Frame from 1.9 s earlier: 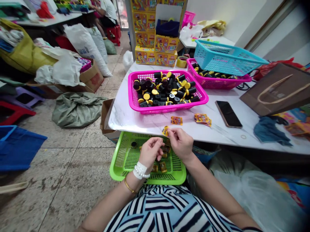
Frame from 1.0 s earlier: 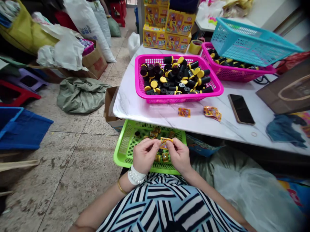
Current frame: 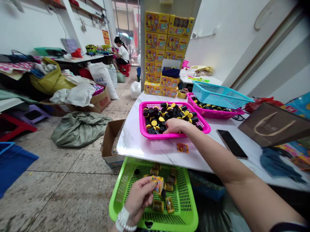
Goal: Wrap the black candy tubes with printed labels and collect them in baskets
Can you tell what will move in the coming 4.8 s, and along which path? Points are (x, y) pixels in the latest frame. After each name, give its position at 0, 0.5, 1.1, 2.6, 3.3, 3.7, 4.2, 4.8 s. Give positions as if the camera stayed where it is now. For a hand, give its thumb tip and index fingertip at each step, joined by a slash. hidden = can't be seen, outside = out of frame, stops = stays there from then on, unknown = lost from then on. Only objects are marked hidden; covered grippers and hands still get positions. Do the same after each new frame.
yellow printed label sleeve: (158, 185) (157, 172) (164, 169) (162, 184) (174, 181) (175, 194) stops
black candy tube with yellow cap: hidden (183, 143) (175, 167) (168, 187) (176, 182) (176, 195) (176, 196) (176, 198)
left hand: (157, 182)/(158, 185) (155, 172)/(156, 173) (161, 171)/(162, 169) (170, 183)/(169, 182) (176, 181)/(176, 179) (175, 184)/(174, 191) (171, 184)/(171, 195) (174, 189)/(175, 199)
right hand: (164, 135)/(169, 131) (184, 148)/(188, 148) (176, 169)/(178, 162) (171, 192)/(170, 182) (177, 187)/(178, 181) (179, 192)/(176, 188) (179, 197)/(177, 192) (181, 198)/(180, 195)

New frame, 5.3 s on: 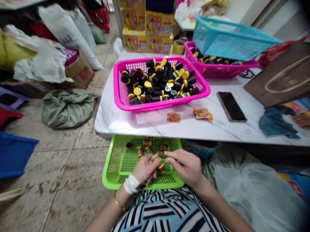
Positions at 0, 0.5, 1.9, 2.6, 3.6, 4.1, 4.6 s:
yellow printed label sleeve: hidden (173, 117) (156, 151) (152, 155) (141, 158) (140, 148) (148, 149)
black candy tube with yellow cap: hidden hidden hidden hidden (145, 95) (159, 105) (158, 148)
left hand: (161, 157)/(159, 160) (159, 145)/(158, 145) (153, 162)/(154, 163) (147, 159)/(148, 158) (139, 154)/(141, 154) (137, 148)/(138, 148) (147, 149)/(145, 150)
right hand: (168, 156)/(164, 150) (171, 120)/(170, 119) (158, 151)/(155, 159) (155, 156)/(153, 165) (146, 102)/(141, 96) (155, 110)/(152, 103) (156, 153)/(153, 143)

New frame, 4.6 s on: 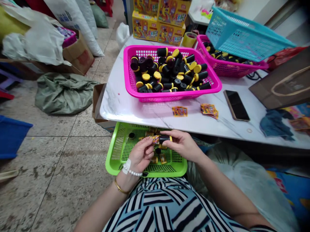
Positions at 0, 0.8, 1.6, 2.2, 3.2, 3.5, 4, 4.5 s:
yellow printed label sleeve: (155, 139) (155, 142) (150, 146) (157, 148) (164, 146) (160, 147) (160, 147) (162, 154)
black candy tube with yellow cap: (165, 139) (163, 142) (159, 147) (161, 149) (166, 146) (162, 148) (162, 147) (164, 155)
left hand: (154, 138)/(151, 140) (155, 140)/(153, 144) (157, 142)/(159, 145) (160, 147)/(160, 145) (168, 151)/(168, 143) (164, 148)/(163, 147) (162, 145)/(163, 145) (163, 152)/(161, 152)
right hand: (163, 143)/(160, 133) (161, 147)/(158, 140) (164, 152)/(160, 142) (165, 153)/(163, 146) (168, 150)/(169, 146) (165, 153)/(167, 147) (166, 154)/(165, 148) (168, 159)/(166, 152)

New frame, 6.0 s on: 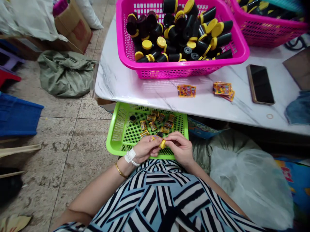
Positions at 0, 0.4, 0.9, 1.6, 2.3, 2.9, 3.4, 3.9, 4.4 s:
yellow printed label sleeve: hidden hidden hidden hidden (185, 87) (169, 127) (160, 129) (152, 117) (151, 121)
left hand: (163, 139)/(160, 146) (162, 141)/(162, 141) (166, 137)/(162, 145) (159, 130)/(151, 122) (172, 111)/(169, 109) (157, 126)/(158, 131) (155, 130)/(158, 133) unknown
right hand: (164, 144)/(164, 140) (165, 143)/(165, 142) (166, 145)/(166, 142) (184, 119)/(180, 111) (195, 90)/(191, 94) (173, 123)/(173, 133) (164, 128)/(161, 135) (157, 120)/(153, 124) (155, 124)/(151, 127)

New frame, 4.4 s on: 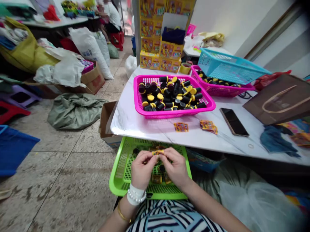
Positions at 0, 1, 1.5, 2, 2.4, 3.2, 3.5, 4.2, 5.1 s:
yellow printed label sleeve: (158, 153) (158, 150) (160, 154) (162, 154) (162, 155) (163, 157) (160, 163) (168, 164) (165, 168)
black candy tube with yellow cap: hidden (196, 91) (177, 154) (171, 153) (170, 153) (170, 157) (167, 164) (170, 165) (167, 168)
left hand: (158, 156)/(157, 158) (157, 152)/(156, 154) (157, 155)/(157, 155) (159, 154)/(159, 155) (160, 155)/(157, 157) (161, 156)/(159, 158) (163, 167)/(161, 160) (167, 163)/(167, 164) (168, 170)/(169, 166)
right hand: (161, 156)/(158, 159) (194, 94)/(194, 90) (178, 156)/(177, 143) (171, 156)/(170, 148) (171, 156)/(171, 148) (170, 161)/(169, 153) (167, 170)/(166, 157) (175, 171)/(172, 163) (170, 176)/(171, 169)

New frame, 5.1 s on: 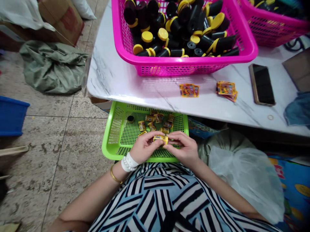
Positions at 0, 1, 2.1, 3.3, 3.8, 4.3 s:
yellow printed label sleeve: (160, 139) (159, 142) (152, 130) hidden hidden hidden
black candy tube with yellow cap: (162, 139) (160, 144) (155, 134) hidden hidden hidden
yellow printed label sleeve: hidden hidden hidden (168, 128) (162, 128) (148, 121)
left hand: (164, 141)/(166, 137) (162, 132)/(161, 141) (155, 127)/(153, 131) (154, 124)/(156, 129) (153, 127)/(155, 127) (147, 121)/(147, 125)
right hand: (165, 147)/(167, 139) (165, 143)/(165, 143) (176, 120)/(173, 113) (173, 124)/(176, 136) (169, 125)/(171, 138) (152, 123)/(156, 133)

